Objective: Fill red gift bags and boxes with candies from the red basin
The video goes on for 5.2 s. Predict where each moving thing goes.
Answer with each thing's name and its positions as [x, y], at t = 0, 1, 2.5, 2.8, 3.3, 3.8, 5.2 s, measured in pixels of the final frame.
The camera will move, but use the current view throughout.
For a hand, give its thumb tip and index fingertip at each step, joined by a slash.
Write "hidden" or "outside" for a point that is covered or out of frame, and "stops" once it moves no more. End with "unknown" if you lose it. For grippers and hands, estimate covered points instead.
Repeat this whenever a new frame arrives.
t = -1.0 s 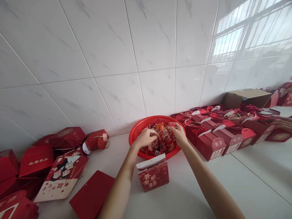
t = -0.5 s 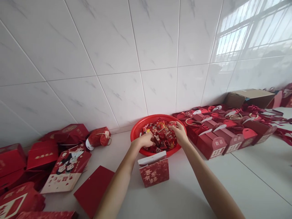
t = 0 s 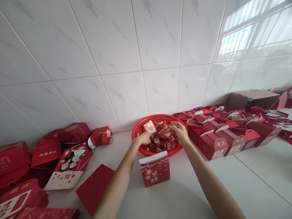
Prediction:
handful of red wrapped candies: [173, 125] [173, 126] [173, 125] [173, 126] [173, 126] [172, 126] [167, 128]
left hand: [148, 144]/[153, 143] [154, 152]/[155, 150] [157, 151]/[156, 150] [158, 152]/[156, 152] [162, 141]/[162, 139] [160, 133]/[161, 121] [162, 133]/[161, 126]
right hand: [170, 126]/[171, 123] [169, 126]/[171, 124] [169, 126]/[170, 124] [169, 126]/[170, 124] [169, 126]/[170, 124] [169, 126]/[170, 124] [163, 131]/[164, 128]

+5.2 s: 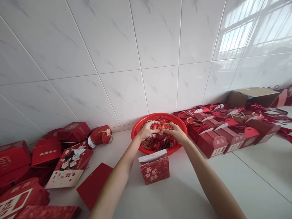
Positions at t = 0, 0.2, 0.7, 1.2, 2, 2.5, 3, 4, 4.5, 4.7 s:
left hand: [161, 131]/[161, 125] [162, 131]/[162, 125] [163, 134]/[163, 127] [162, 129]/[162, 125] [163, 130]/[161, 128] [165, 133]/[161, 131] [162, 130]/[160, 124] [159, 134]/[161, 133] [155, 150]/[154, 147] [154, 153]/[151, 147]

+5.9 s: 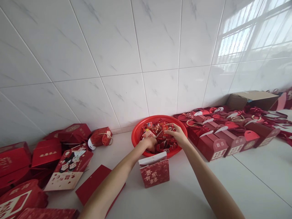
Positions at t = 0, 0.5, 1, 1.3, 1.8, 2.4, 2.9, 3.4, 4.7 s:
left hand: [152, 154]/[154, 151] [157, 147]/[157, 145] [157, 135]/[158, 131] [157, 134]/[159, 130] [154, 134]/[160, 125] [156, 135]/[157, 123] [155, 135]/[159, 128] [153, 138]/[155, 138] [153, 156]/[152, 151]

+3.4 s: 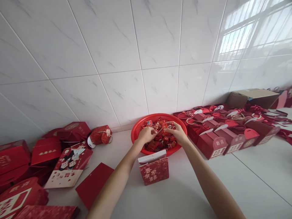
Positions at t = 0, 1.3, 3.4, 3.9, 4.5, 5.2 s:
left hand: [153, 136]/[155, 136] [153, 154]/[151, 149] [164, 151]/[159, 149] [161, 151]/[164, 147] [161, 151]/[164, 148] [159, 133]/[161, 122]

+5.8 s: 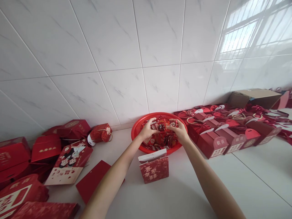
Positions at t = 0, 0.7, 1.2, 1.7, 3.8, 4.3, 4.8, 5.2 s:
dark red and white wrapped candy: [155, 126] [151, 124] [150, 123] [149, 124] hidden hidden hidden hidden
left hand: [158, 131]/[157, 119] [156, 127]/[154, 119] [154, 128]/[149, 116] [152, 127]/[152, 120] unknown

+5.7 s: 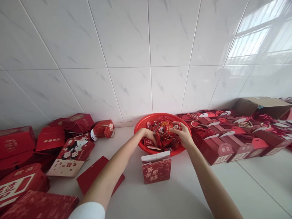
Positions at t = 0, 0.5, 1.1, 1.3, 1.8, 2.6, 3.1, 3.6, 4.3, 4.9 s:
left hand: [156, 148]/[161, 144] [158, 138]/[160, 135] [159, 121]/[161, 122] [159, 121]/[160, 121] [152, 125]/[156, 125] [151, 141]/[153, 140] [154, 128]/[155, 123] [150, 126]/[153, 119] [151, 133]/[153, 136] [149, 144]/[151, 144]

